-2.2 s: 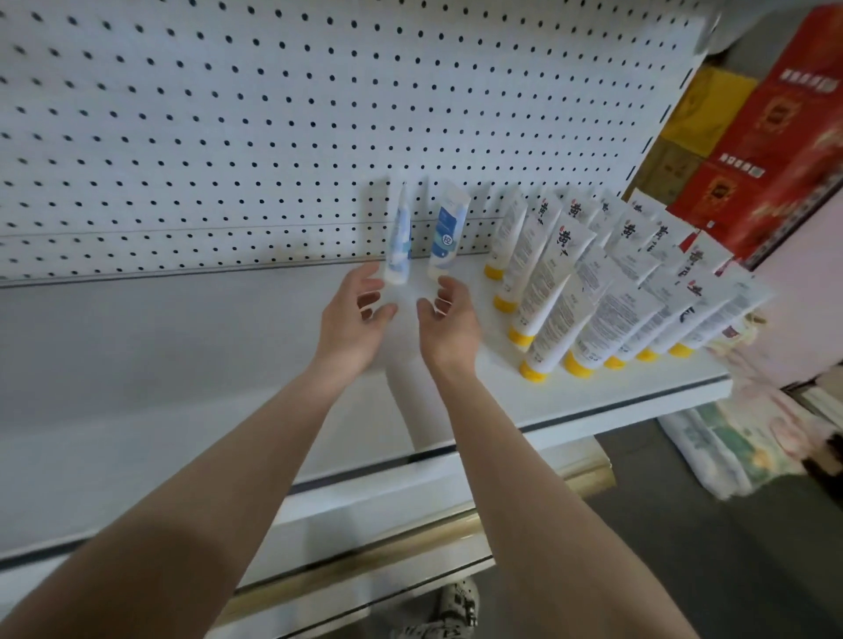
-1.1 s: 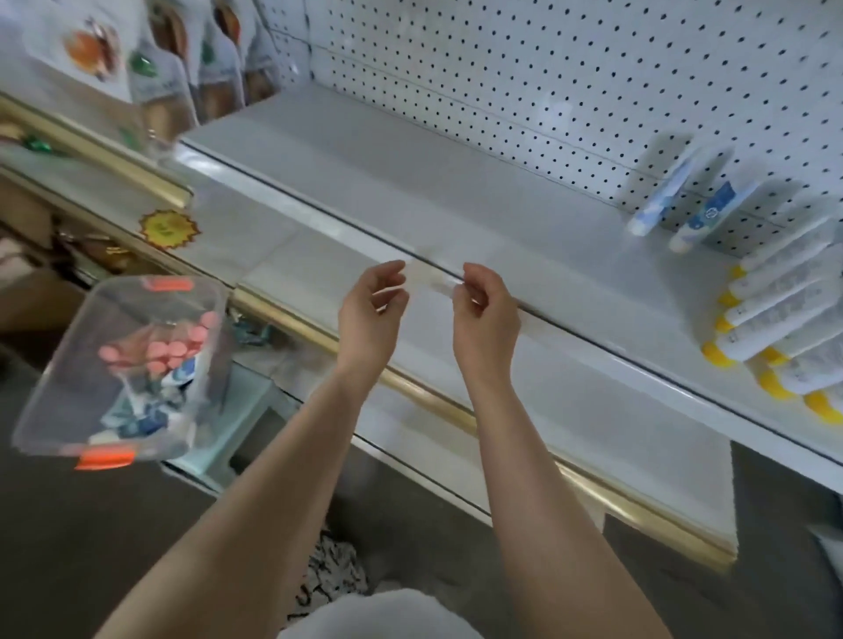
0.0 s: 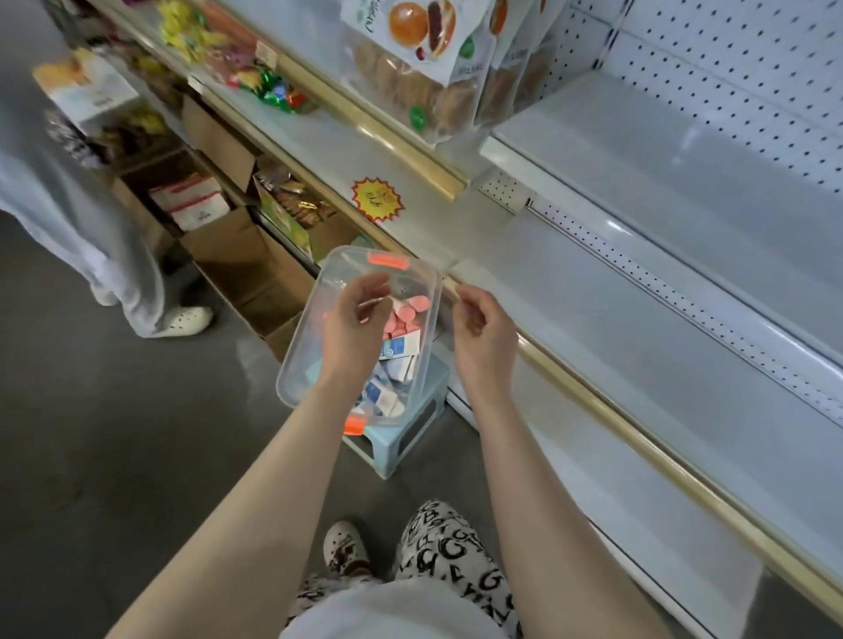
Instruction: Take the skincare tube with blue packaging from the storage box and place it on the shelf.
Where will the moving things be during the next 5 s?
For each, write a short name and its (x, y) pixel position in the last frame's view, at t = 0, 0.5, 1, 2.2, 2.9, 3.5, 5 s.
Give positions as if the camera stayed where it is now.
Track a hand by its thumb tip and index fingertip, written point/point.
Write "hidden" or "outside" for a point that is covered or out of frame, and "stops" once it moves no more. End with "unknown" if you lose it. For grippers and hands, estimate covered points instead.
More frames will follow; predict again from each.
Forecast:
white tube with blue label: hidden hidden hidden hidden (362, 343) (361, 340) (383, 316)
white tube with blue label: hidden hidden hidden (391, 367) (391, 367) (380, 355) (419, 346)
left hand: (386, 302)/(388, 276) (367, 294)/(370, 276) (340, 328)/(351, 318) (353, 387)/(356, 377) (354, 358)/(352, 350) (351, 356)/(352, 347) (371, 332)/(381, 323)
right hand: (461, 305)/(457, 292) (416, 301)/(412, 292) (384, 358)/(388, 350) (391, 379)/(399, 368) (376, 400)/(383, 395) (367, 351)/(379, 351) (386, 349)/(397, 352)

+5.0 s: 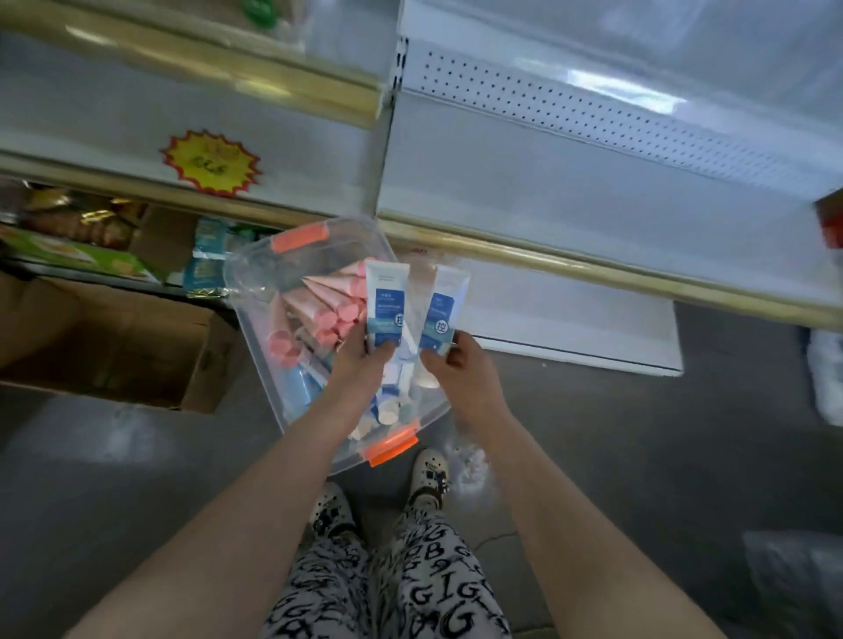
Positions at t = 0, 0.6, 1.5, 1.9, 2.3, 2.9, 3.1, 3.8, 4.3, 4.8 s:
white tube with blue label: (386, 314) (629, 258) outside outside outside outside outside outside outside outside
white tube with blue label: (440, 320) (693, 283) outside outside outside outside outside outside stops
left hand: (390, 342)/(385, 323) (625, 298)/(615, 273) outside outside outside outside outside outside outside outside
right hand: (424, 351)/(432, 344) (677, 310)/(680, 300) outside outside outside outside outside outside outside outside

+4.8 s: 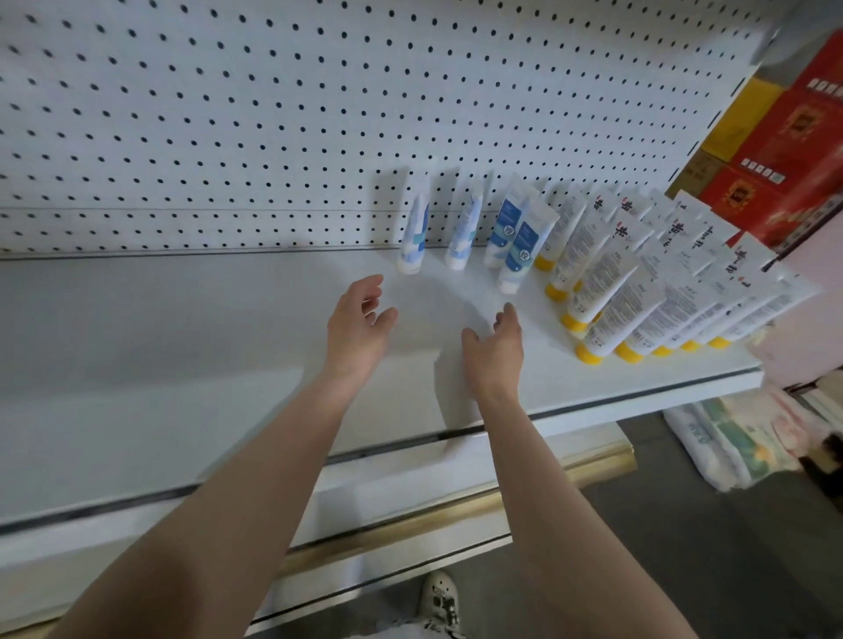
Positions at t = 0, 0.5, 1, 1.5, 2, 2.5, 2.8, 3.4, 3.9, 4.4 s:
left hand: (389, 312)/(380, 279) (358, 377)/(354, 340) (304, 461)/(293, 419) outside outside outside outside outside outside outside
right hand: (471, 330)/(509, 305) (410, 392)/(433, 352) (355, 458)/(359, 409) outside/(202, 628) outside outside outside outside outside outside

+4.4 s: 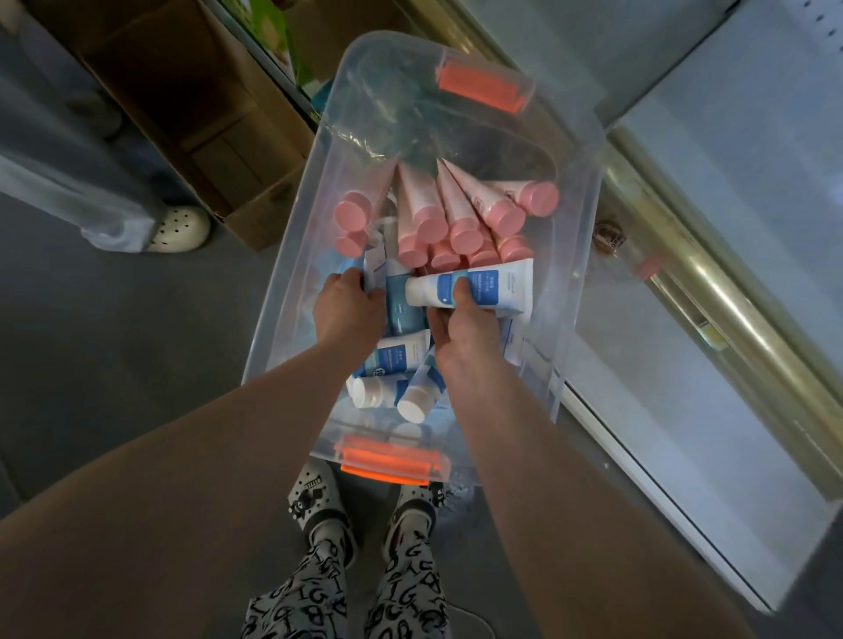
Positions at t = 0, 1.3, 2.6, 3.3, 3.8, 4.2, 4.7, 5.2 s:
white tube with blue label: (374, 266) (533, 314) hidden hidden hidden hidden hidden hidden
white tube with blue label: (473, 287) (763, 484) hidden hidden hidden hidden hidden hidden
left hand: (370, 283)/(366, 293) (535, 416)/(540, 345) unknown
right hand: (454, 276)/(461, 283) (672, 474)/(714, 445) unknown

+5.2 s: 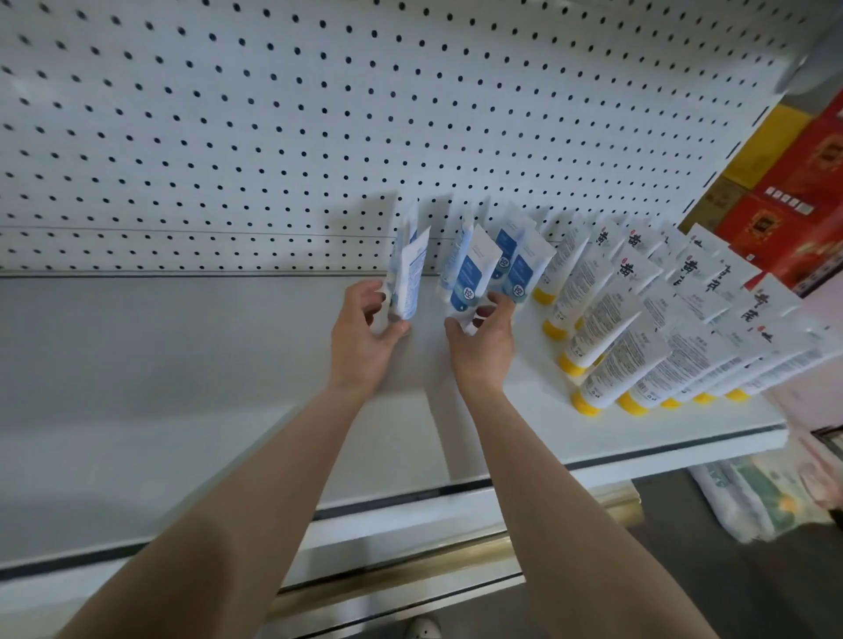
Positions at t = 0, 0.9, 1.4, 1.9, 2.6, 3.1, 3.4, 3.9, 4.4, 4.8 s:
left hand: (410, 326)/(381, 288) (356, 404)/(357, 378) (307, 574)/(308, 550) outside unknown
right hand: (451, 321)/(488, 299) (401, 422)/(432, 392) (371, 552)/(390, 504) outside outside outside outside outside outside outside

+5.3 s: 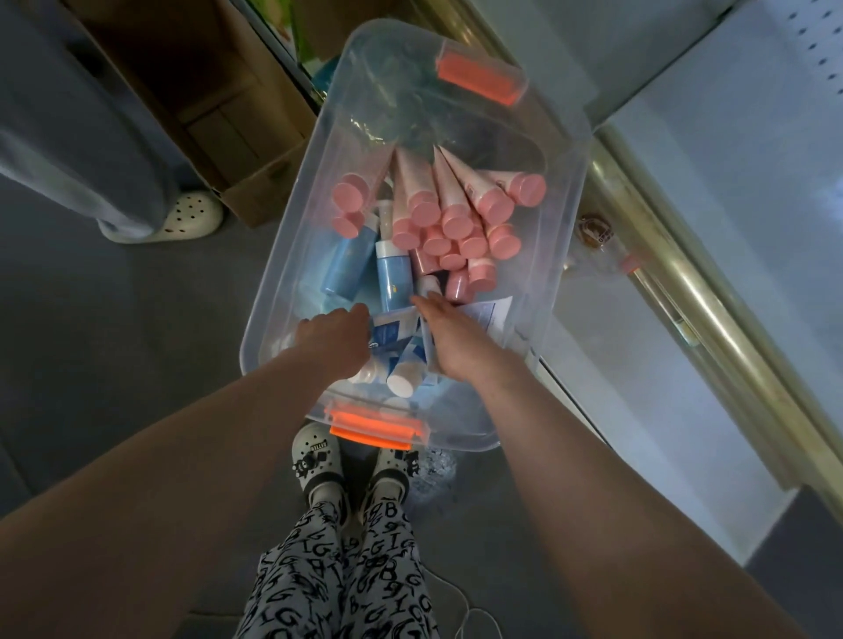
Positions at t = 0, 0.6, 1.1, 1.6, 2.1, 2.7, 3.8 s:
white tube with blue label: (390, 328) (382, 286) (381, 280) (377, 272) (372, 267) (431, 280) outside
white tube with blue label: (428, 310) (432, 294) (426, 310) (416, 314) (410, 285) (489, 283) outside
left hand: (361, 330)/(359, 319) (363, 306)/(353, 303) (365, 301)/(358, 297) (362, 292)/(355, 290) (360, 292)/(356, 293) (429, 318)/(433, 294) outside
right hand: (436, 353)/(415, 291) (411, 349)/(412, 293) (419, 309)/(416, 317) (430, 304)/(418, 284) (415, 301)/(422, 284) (482, 327)/(483, 306) outside

